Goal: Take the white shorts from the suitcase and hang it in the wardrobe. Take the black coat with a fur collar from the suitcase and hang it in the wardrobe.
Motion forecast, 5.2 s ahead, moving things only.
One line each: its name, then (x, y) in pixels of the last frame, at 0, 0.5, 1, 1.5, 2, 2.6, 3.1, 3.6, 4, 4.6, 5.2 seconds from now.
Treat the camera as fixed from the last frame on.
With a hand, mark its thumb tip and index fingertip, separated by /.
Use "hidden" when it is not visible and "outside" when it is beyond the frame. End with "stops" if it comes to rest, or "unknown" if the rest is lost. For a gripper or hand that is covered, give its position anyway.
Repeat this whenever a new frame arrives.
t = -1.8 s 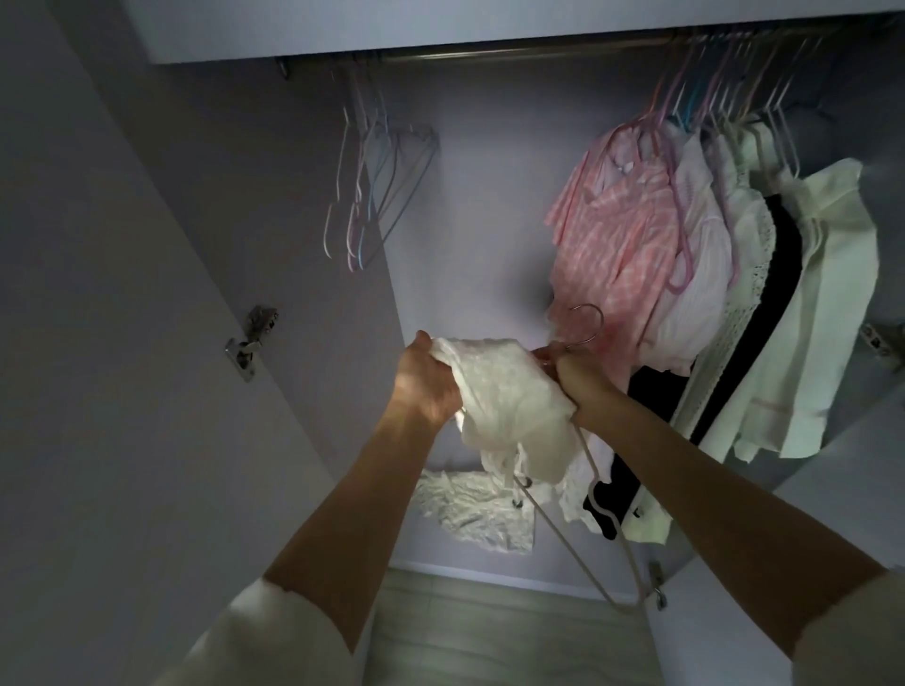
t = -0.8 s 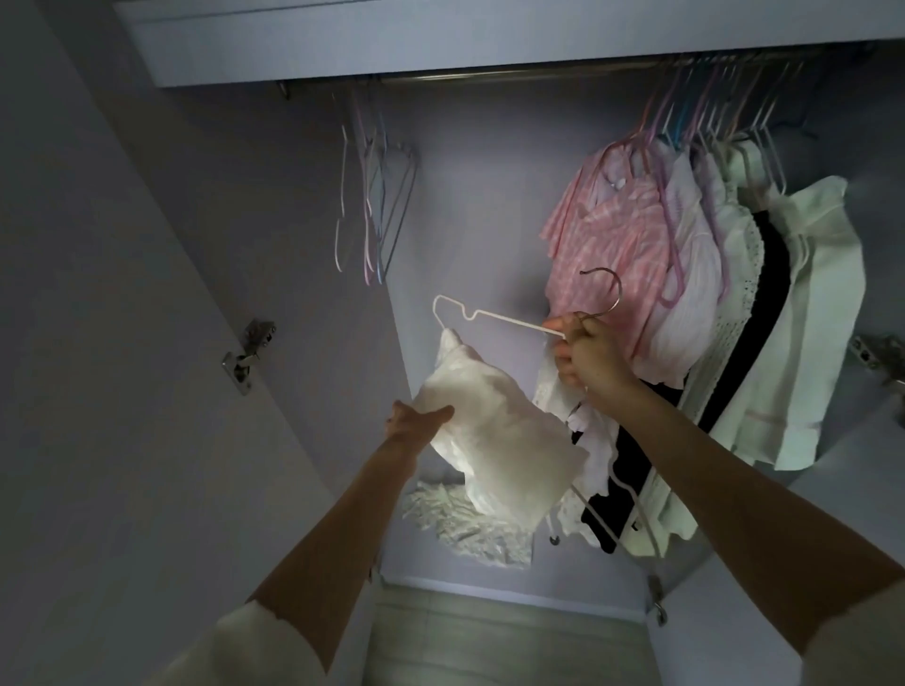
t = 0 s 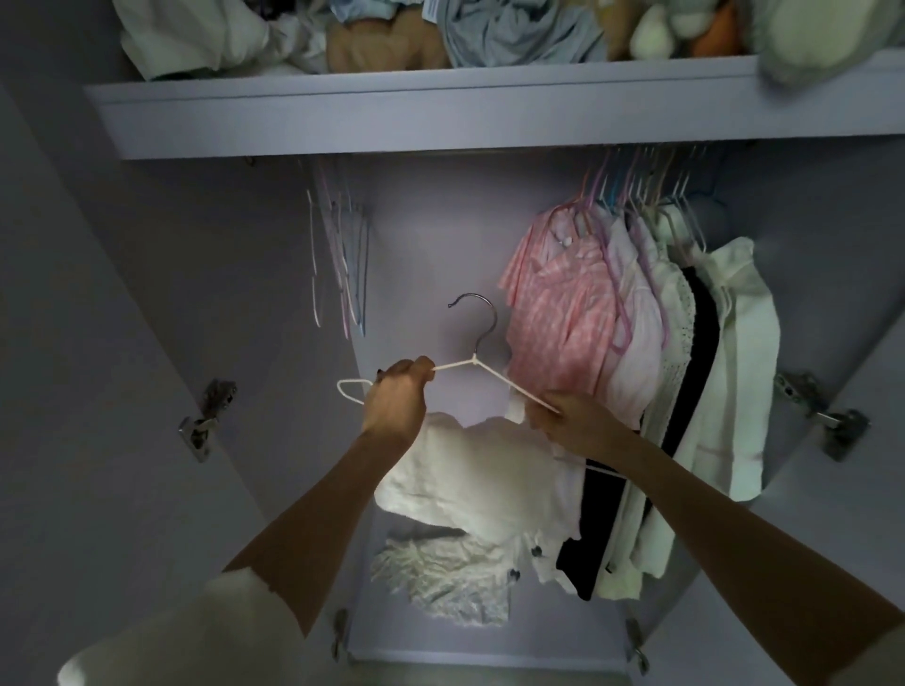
white shorts: (481, 478) (453, 480) (500, 377) (521, 295) (532, 300) stops
white hanger with metal hook: (471, 396) (449, 391) (510, 297) (558, 225) (571, 223) (567, 241) stops
left hand: (409, 372)/(422, 366) (414, 361)/(409, 341) (432, 271)/(426, 223) (480, 201)/(486, 112) (467, 214)/(479, 114) (462, 321)/(462, 251) outside/(340, 671) outside outside outside outside
right hand: (527, 409)/(536, 427) (537, 409)/(521, 423) (538, 339)/(523, 335) (572, 263)/(557, 261) (566, 254)/(567, 251) (564, 347)/(557, 321) (455, 683)/(440, 663) outside outside outside outside

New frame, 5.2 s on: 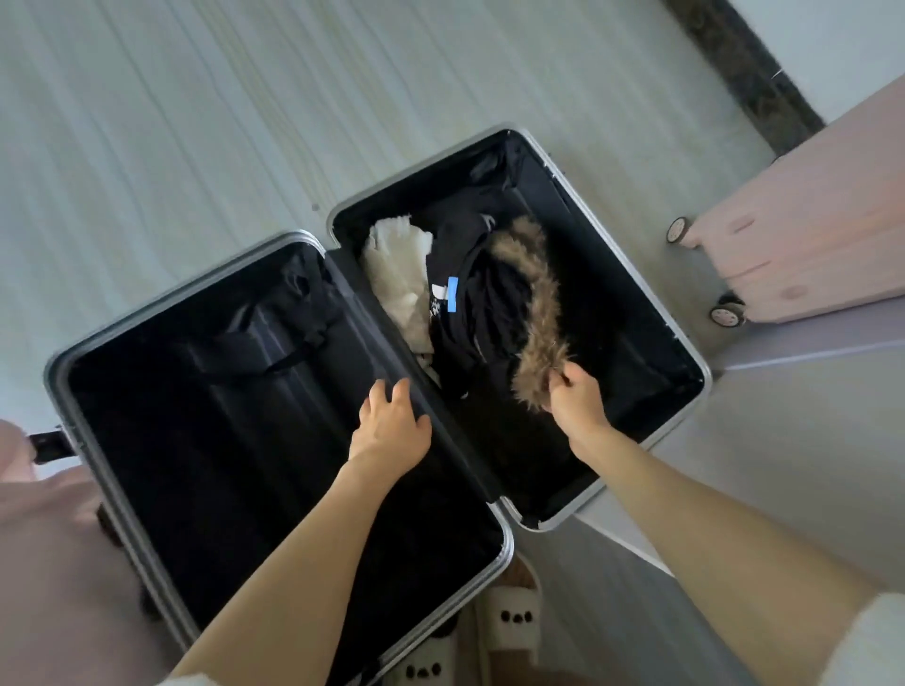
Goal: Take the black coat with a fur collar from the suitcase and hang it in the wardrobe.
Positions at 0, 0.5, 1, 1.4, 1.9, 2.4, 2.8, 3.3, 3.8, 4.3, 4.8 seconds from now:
black coat with fur collar: (516, 311) (736, 330) hidden hidden hidden hidden hidden hidden hidden hidden hidden

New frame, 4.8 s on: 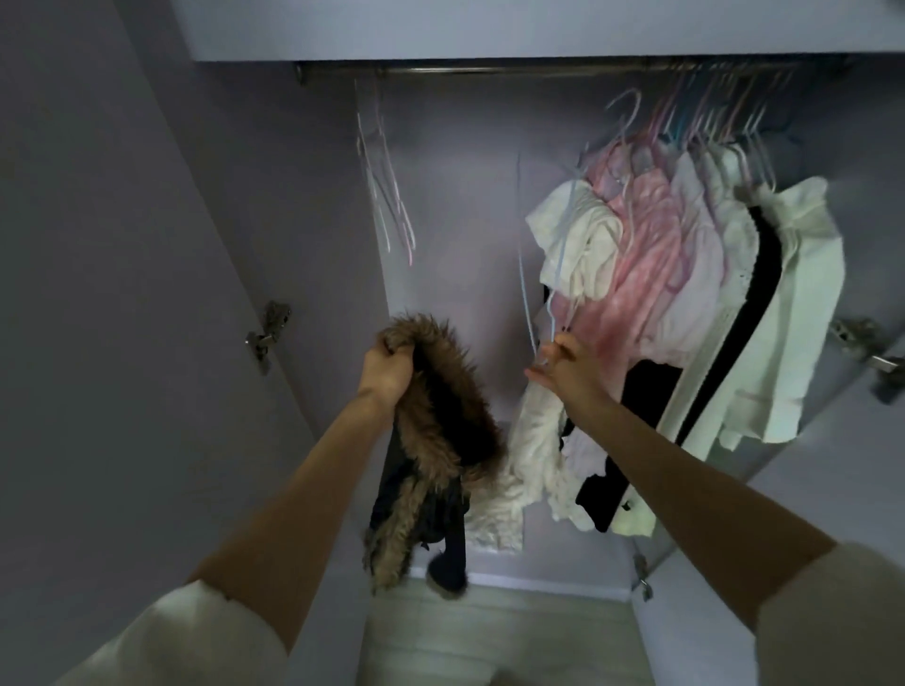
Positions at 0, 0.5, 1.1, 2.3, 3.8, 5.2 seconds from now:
black coat with fur collar: (431, 453) (471, 491) (473, 459) (432, 437) (444, 477) (570, 378)
light blue hanger: (552, 240) (531, 296) (560, 314) (524, 419) (476, 393) (596, 210)
left hand: (406, 335)/(403, 335) (466, 411)/(490, 372) (485, 364)/(497, 361) (297, 364)/(319, 322) (386, 382)/(391, 373) (505, 207)/(488, 162)
right hand: (544, 358)/(550, 354) (556, 488)/(554, 491) (558, 344)/(567, 322) (533, 362)/(541, 393) (589, 399)/(576, 379) (618, 279)/(608, 291)

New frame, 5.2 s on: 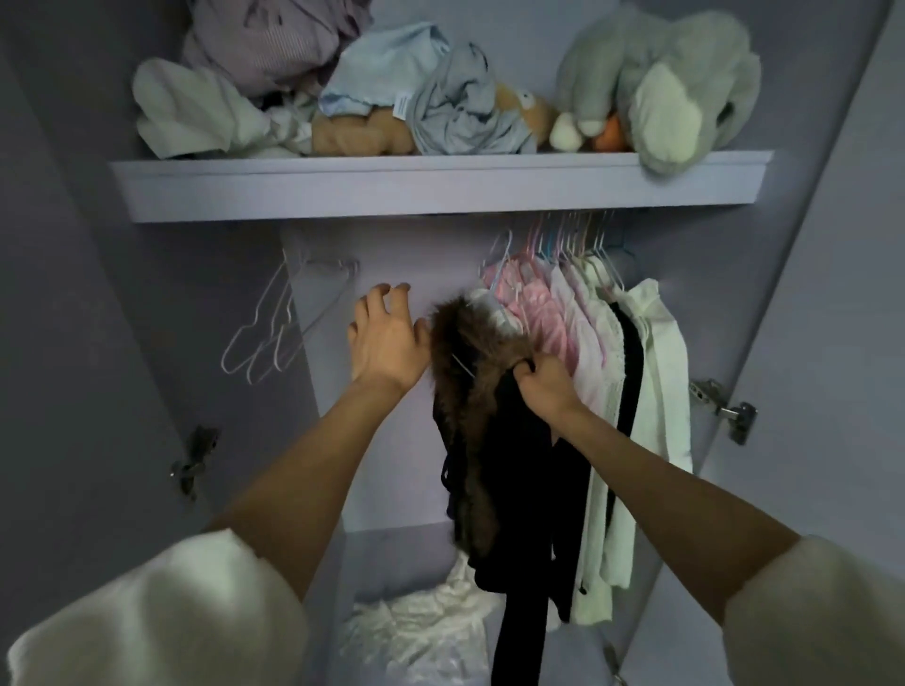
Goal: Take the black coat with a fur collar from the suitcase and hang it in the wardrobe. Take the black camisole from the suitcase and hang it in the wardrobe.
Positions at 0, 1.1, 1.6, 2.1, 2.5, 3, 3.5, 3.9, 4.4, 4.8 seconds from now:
black coat with fur collar: (502, 453) (491, 383) (485, 389) stops
light blue hanger: (488, 311) (495, 254) stops
left hand: (419, 313)/(401, 279) (415, 268)/(406, 207) (392, 511)/(365, 464) outside outside outside outside outside outside outside
right hand: (518, 360)/(513, 371) (506, 334)/(511, 314) (480, 507)/(469, 483) outside outside outside outside outside outside outside

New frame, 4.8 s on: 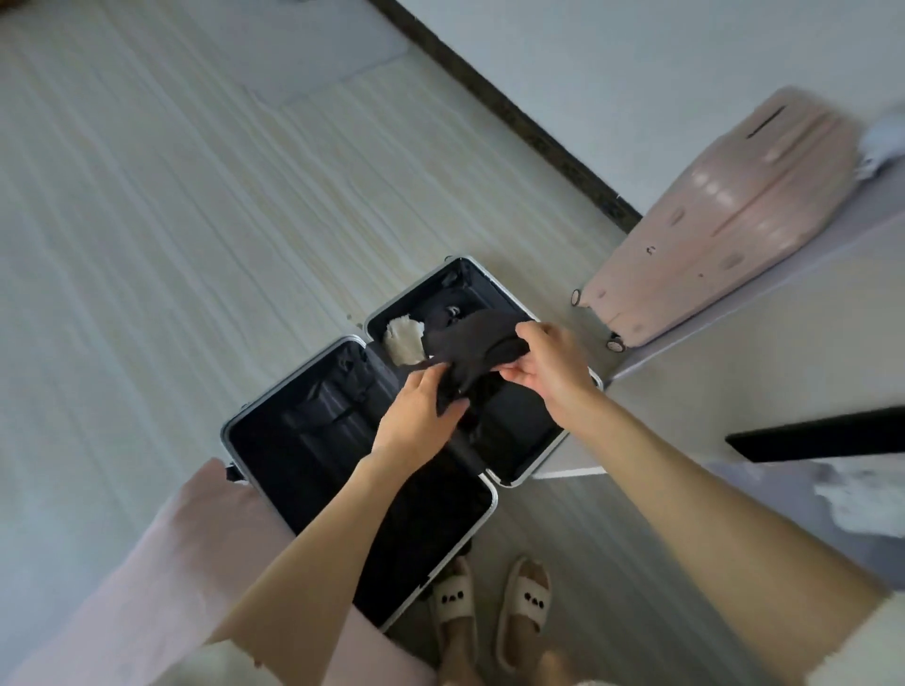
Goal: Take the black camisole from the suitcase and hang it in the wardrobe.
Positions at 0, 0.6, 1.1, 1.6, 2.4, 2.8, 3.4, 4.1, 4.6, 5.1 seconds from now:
black camisole: (474, 347) (662, 594) outside outside outside outside outside outside outside outside
left hand: (466, 398)/(450, 368) (727, 508)/(723, 523) outside outside outside outside outside outside outside outside
right hand: (516, 332)/(504, 339) (798, 577)/(788, 552) outside outside outside outside outside outside outside outside

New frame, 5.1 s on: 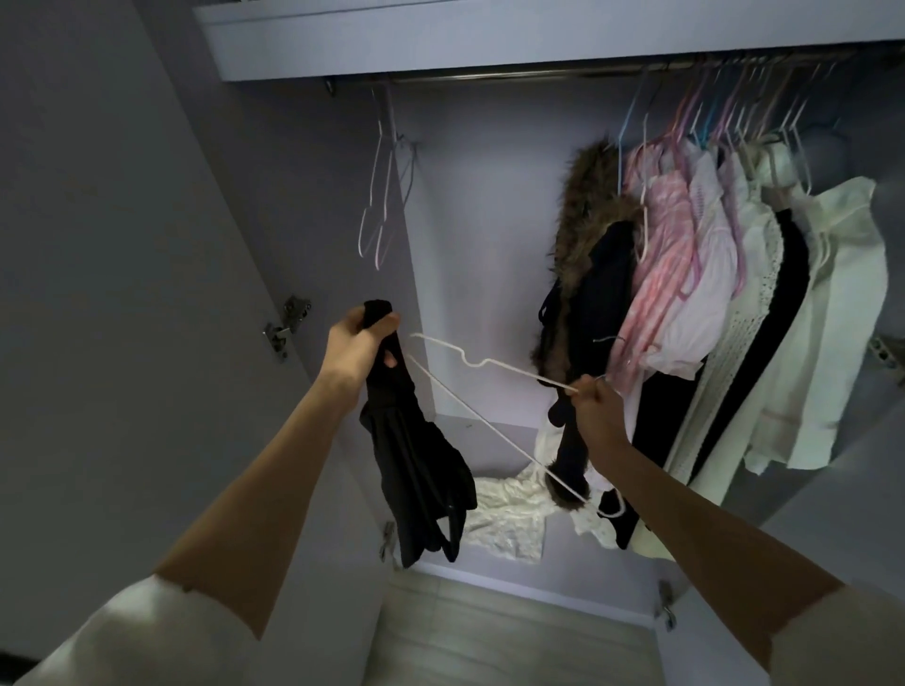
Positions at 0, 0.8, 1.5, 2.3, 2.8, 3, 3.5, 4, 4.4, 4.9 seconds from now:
black camisole: (417, 460) (470, 477) (387, 481) (452, 507) (470, 519) (467, 521) (450, 490) (423, 527) (443, 494) (495, 381)
white hanger with metal hook: (523, 410) (502, 369) (487, 326) (417, 372) (421, 379) (429, 399) (437, 429) (436, 421) (436, 412) (501, 291)
left hand: (394, 318)/(393, 321) (414, 333)/(422, 328) (382, 340)/(387, 345) (323, 404)/(338, 405) (330, 409)/(342, 410) (334, 418)/(345, 418) (333, 429)/(344, 432) (337, 419)/(349, 420) (360, 403)/(365, 386) (426, 300)/(423, 276)
right hand: (580, 383)/(566, 392) (538, 314)/(551, 298) (389, 492)/(404, 460) (533, 484)/(531, 459) (560, 471)/(558, 478) (553, 440)/(556, 441) (554, 409)/(546, 395) (556, 419)/(542, 404) (545, 422)/(549, 433) (554, 328)/(542, 342)

